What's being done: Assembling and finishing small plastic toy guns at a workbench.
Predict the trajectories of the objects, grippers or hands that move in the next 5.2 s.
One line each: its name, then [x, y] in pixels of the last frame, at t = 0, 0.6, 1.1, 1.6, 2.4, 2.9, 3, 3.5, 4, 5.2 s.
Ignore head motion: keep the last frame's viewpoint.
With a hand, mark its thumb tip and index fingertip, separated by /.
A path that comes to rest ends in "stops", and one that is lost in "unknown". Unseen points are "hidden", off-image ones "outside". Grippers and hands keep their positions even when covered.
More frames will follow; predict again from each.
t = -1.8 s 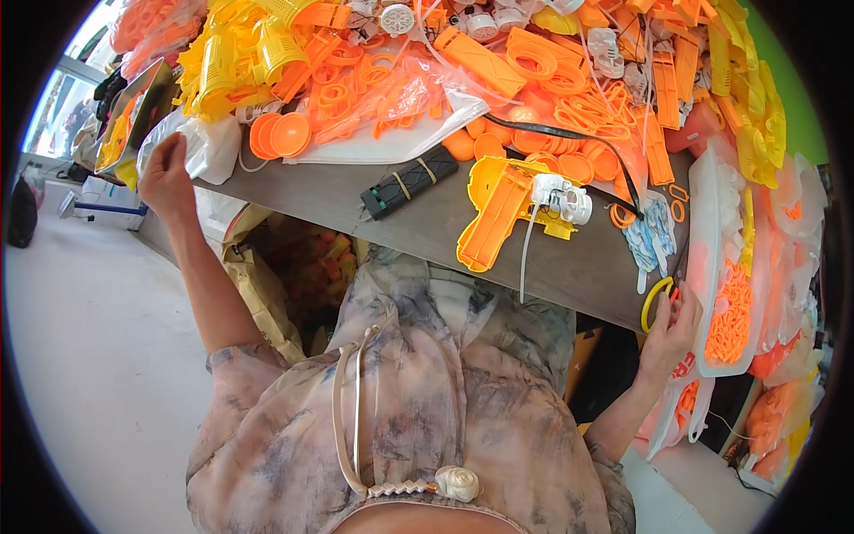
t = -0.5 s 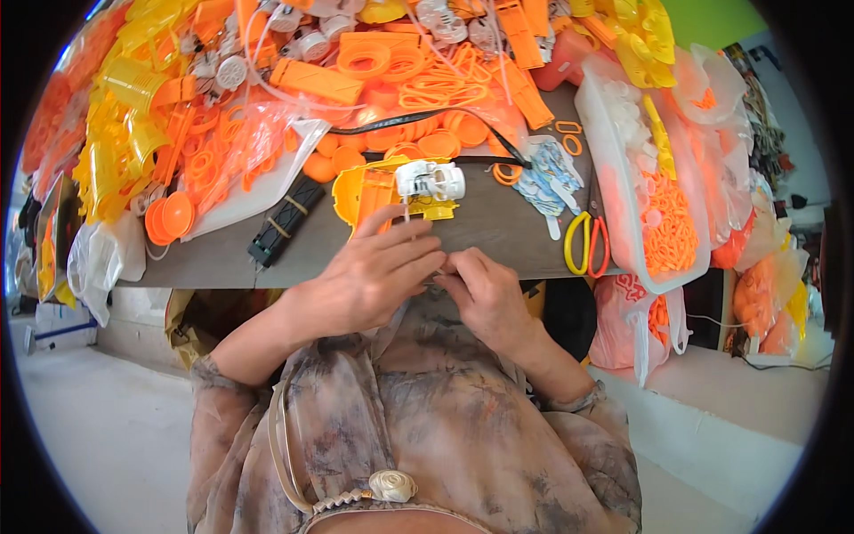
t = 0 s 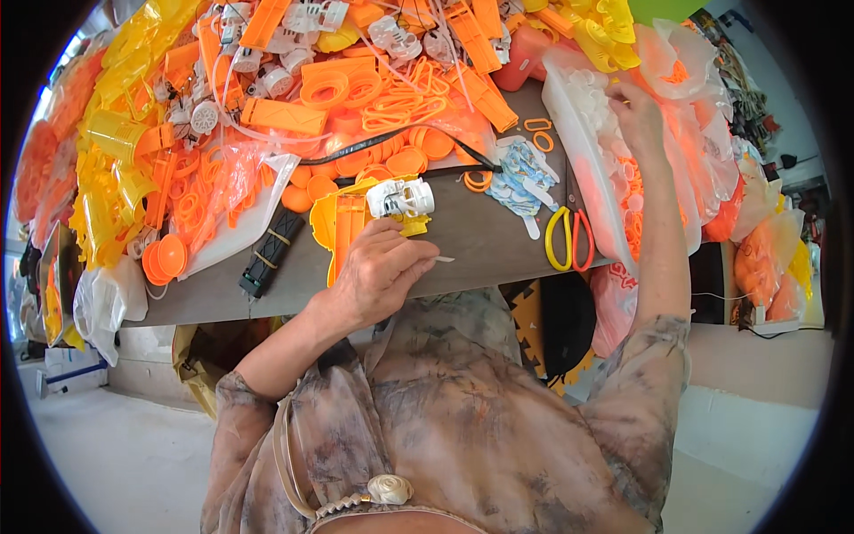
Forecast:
yellow and orange toy gun body with white motor: [363, 214] [365, 213] [354, 205] [352, 206] [357, 208] [349, 202] [353, 203] [356, 204] [367, 197] [369, 231]
small translucent round plastic cap: hidden hidden [439, 212] [420, 216] [414, 233] [418, 229] [411, 240] [414, 255] [406, 224] [418, 234]
left hand: [432, 265]/[431, 253] [431, 262]/[430, 249] [411, 235]/[410, 231] [404, 236]/[400, 231] [396, 239]/[396, 239] [411, 253]/[405, 217] [408, 262]/[405, 226] [414, 269]/[418, 237] [403, 246]/[404, 211] [411, 240]/[424, 223]
right hand: [613, 99]/[610, 90] [617, 85]/[619, 84] [465, 212]/[446, 198] [433, 221]/[417, 190] [413, 256]/[414, 213] [418, 252]/[431, 201] [415, 259]/[417, 232] [426, 253]/[422, 250] [492, 241]/[481, 241] [442, 238]/[438, 218]

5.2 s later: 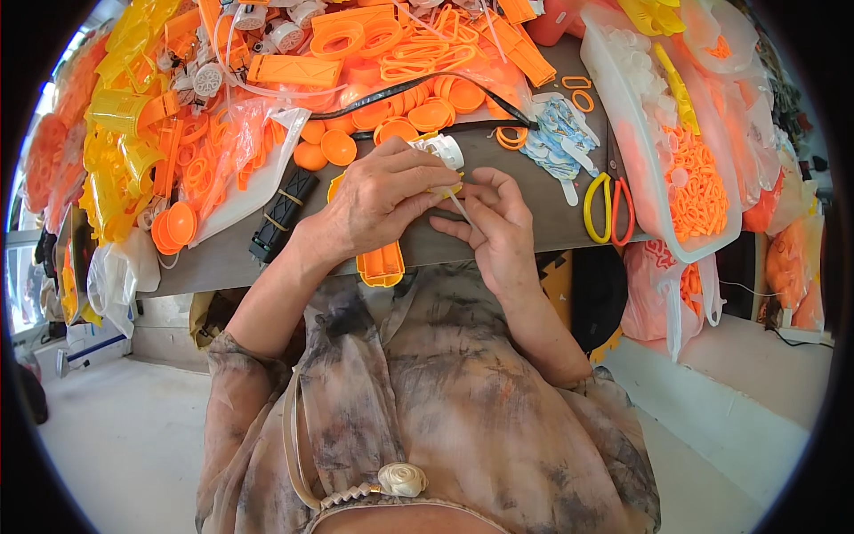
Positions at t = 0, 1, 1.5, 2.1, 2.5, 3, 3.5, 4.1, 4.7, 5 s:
orange ring trigger: hidden hidden hidden hidden hidden hidden [611, 181] [410, 247] [421, 201] [420, 205]
left hand: [437, 198]/[452, 179] [426, 192]/[440, 173] [369, 198]/[377, 169] [387, 234]/[375, 179] [388, 224]/[370, 171] [387, 222]/[369, 170] [382, 231]/[364, 185] [405, 231]/[398, 223] [396, 232]/[397, 187] [391, 221]/[409, 192]
right hand: [472, 196]/[469, 175] [462, 213]/[449, 178] [453, 201]/[465, 171] [651, 175]/[656, 162] [696, 181]/[698, 173] [681, 203]/[684, 198] [624, 187]/[613, 176] [422, 267]/[414, 247] [431, 222]/[437, 214] [430, 222]/[437, 214]

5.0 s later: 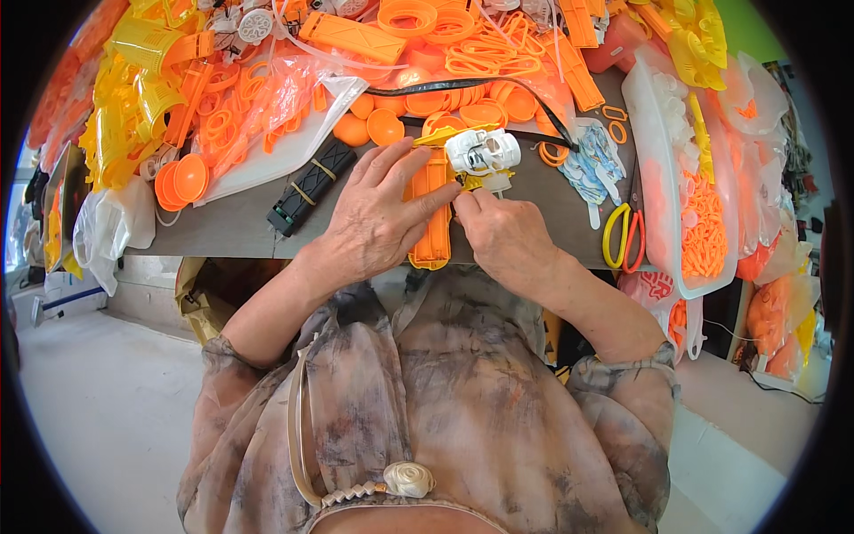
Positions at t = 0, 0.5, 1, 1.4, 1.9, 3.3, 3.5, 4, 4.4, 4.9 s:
black battery pack with rubber bands: [311, 186] [311, 186] [311, 186] [311, 186] [311, 186] [395, 79] [405, 80] [415, 95] [401, 96] [390, 101]
right hand: [462, 222]/[470, 215] [476, 208]/[483, 199] [471, 149]/[490, 137] [482, 159]/[476, 147] [481, 159]/[477, 150] [426, 272]/[428, 219] [425, 272]/[428, 219] [422, 271]/[426, 218] [413, 276]/[421, 222] [402, 267]/[416, 216]

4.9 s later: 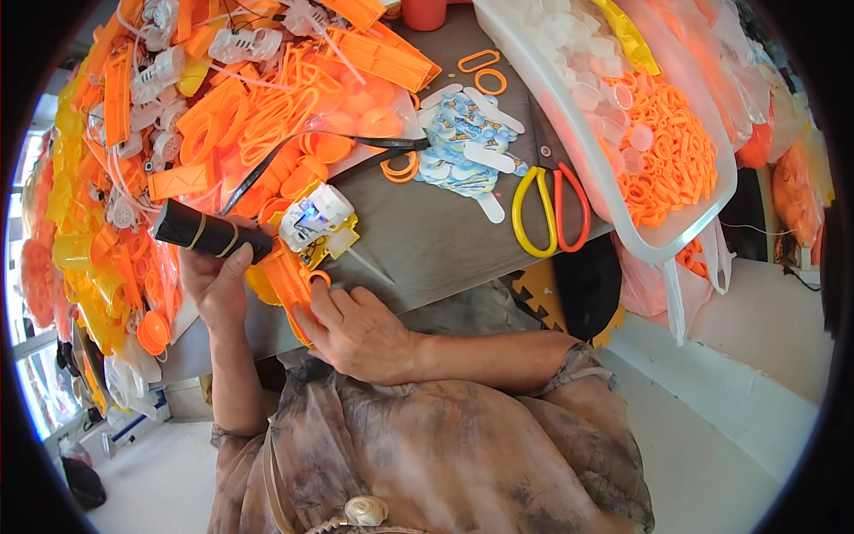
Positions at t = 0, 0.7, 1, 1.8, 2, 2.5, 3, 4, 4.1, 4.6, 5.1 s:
yellow and orange toy gun body with white motor: [287, 255] [287, 255] [287, 255] [269, 270] [269, 268] [297, 296] [297, 296] [297, 296] [297, 296] [297, 296] [304, 293]
black battery pack with rubber bands: [213, 234] [249, 304] [233, 287] [208, 329] stops
yellow vented toy gun shell half: hidden hidden hidden [73, 260] [71, 250] [64, 261] [189, 322] [294, 238] [296, 238] [297, 239] [312, 233]
left hand: [246, 251]/[220, 222] [245, 332]/[237, 310] [261, 317]/[231, 295] [103, 273]/[79, 282] [73, 234]/[55, 265] [71, 243]/[52, 281] [221, 374]/[174, 301] [300, 277]/[260, 218] [303, 277]/[264, 218] [304, 276]/[268, 220] [312, 277]/[278, 222]
right hand: [317, 343]/[302, 300] [325, 346]/[301, 300] [325, 337]/[305, 296] [263, 297]/[239, 286] [266, 320]/[246, 311] [267, 326]/[252, 312] [273, 390]/[238, 296] [397, 225]/[400, 202] [396, 226]/[399, 203] [391, 232]/[393, 212] [362, 242]/[377, 193]

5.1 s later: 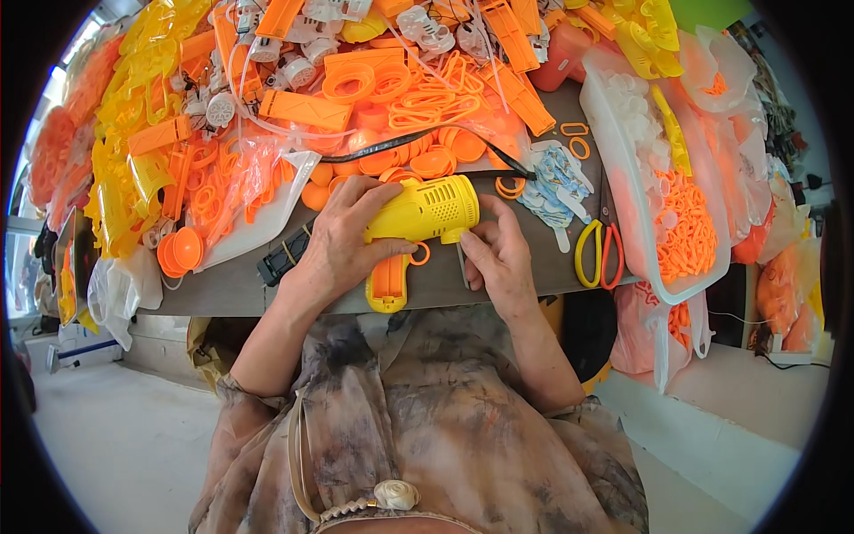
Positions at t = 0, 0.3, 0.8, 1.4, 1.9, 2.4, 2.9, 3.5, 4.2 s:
yellow and orange toy gun body with white motor: [391, 262] [388, 266] [402, 275] [403, 277] [403, 239] [391, 257] [394, 269] [368, 271] [366, 241]
yellow vented toy gun shell half: [423, 211] [419, 215] [416, 303] [412, 314] [404, 279] [394, 292] [386, 307] [352, 307] [377, 277]
left hand: [404, 250]/[393, 190] [403, 257]/[390, 194] [393, 340]/[383, 244] [386, 333]/[374, 269] [368, 295]/[348, 251] [376, 297]/[343, 234] [320, 278]/[342, 240] [245, 230]/[331, 216] [355, 317]/[373, 211]
right hand: [462, 234]/[477, 200] [446, 233]/[463, 197] [463, 327]/[509, 222] [433, 356]/[443, 237] [424, 316]/[479, 221] [421, 331]/[463, 234] [406, 336]/[451, 243] [384, 343]/[445, 267] [388, 307]/[400, 194]

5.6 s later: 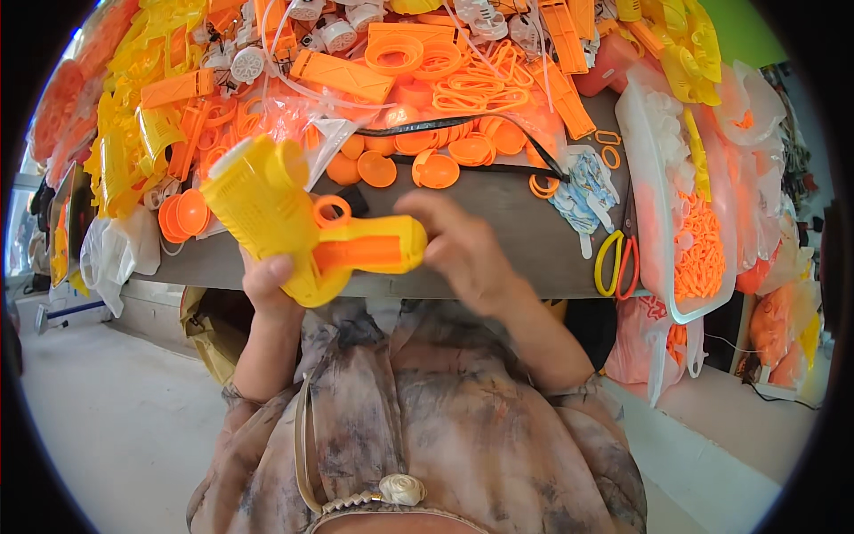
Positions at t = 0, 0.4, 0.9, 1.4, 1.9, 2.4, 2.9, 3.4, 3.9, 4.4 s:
yellow and orange toy gun body with white motor: [304, 240] [290, 212] [295, 210] [294, 203] [329, 244] [314, 295] [321, 286] [337, 296] [341, 292] [344, 310]
orange ring trigger: [331, 211] [316, 177] [326, 176] [325, 168] [364, 218] [363, 297] [362, 277] [371, 290] [390, 296] hidden
yellow vented toy gun shell half: [267, 207] [252, 182] [258, 180] [259, 168] [287, 215] [267, 297] [274, 269] [296, 268] [324, 289] [346, 340]
orange round end cap: [439, 171] [441, 180] [445, 191] [451, 196] [456, 260] [460, 322] [447, 315] [448, 339] hidden hidden
left hand: [272, 258]/[290, 183] [276, 225]/[271, 165] [288, 227]/[283, 169] [274, 211]/[281, 156] [302, 277]/[325, 178] [315, 369]/[300, 199] [304, 331]/[310, 198] [307, 327]/[340, 221] [332, 339]/[352, 230] [344, 372]/[361, 253]
right hand: [420, 240]/[412, 210] [460, 201]/[454, 189] [436, 215]/[449, 200] [457, 214]/[463, 202] [436, 293]/[445, 223] [444, 355]/[446, 290] [449, 340]/[445, 284] [447, 362]/[431, 308] [416, 330]/[443, 212] [377, 337]/[389, 283]

